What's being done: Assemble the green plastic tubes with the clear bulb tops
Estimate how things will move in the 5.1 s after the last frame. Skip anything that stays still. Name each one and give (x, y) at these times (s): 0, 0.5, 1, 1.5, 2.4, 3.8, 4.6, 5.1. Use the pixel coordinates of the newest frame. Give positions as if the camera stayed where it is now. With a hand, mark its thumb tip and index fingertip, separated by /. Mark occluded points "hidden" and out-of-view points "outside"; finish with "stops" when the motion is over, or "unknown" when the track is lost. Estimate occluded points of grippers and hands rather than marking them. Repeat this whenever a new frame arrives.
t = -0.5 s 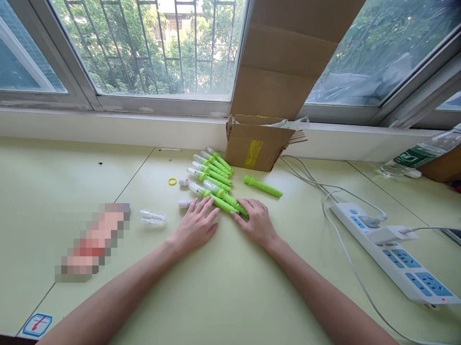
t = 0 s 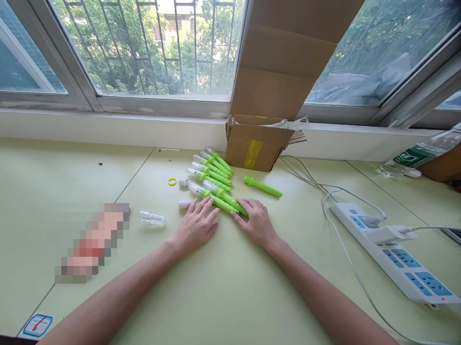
green tube with clear bulb top: (212, 167) (212, 167) (212, 167) (212, 167) (212, 167) (243, 174) (227, 212) (219, 225)
green tube with clear bulb top: (212, 174) (212, 174) (211, 173) (218, 178) (223, 179) stops
right hand: (234, 213)/(235, 201) (235, 205)/(233, 198) (228, 184)/(225, 175) (235, 184)/(230, 178) (240, 183)/(238, 183) (247, 206)/(239, 203) (236, 219)/(237, 234) (228, 237)/(239, 242)

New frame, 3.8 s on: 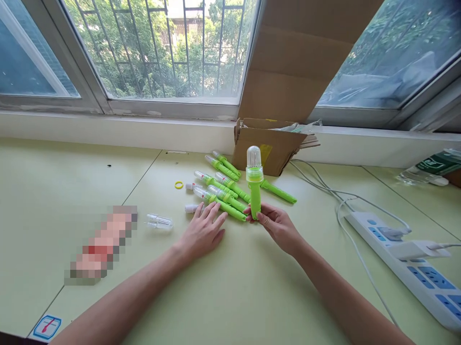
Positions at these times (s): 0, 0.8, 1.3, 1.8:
green tube with clear bulb top: (254, 182) (238, 222) (229, 235) (228, 235)
left hand: (223, 230)/(227, 217) (221, 223)/(215, 203) (210, 218)/(210, 225) (209, 218)/(212, 222)
right hand: (257, 214)/(248, 210) (246, 228)/(245, 243) (237, 246)/(248, 252) (235, 251)/(243, 252)

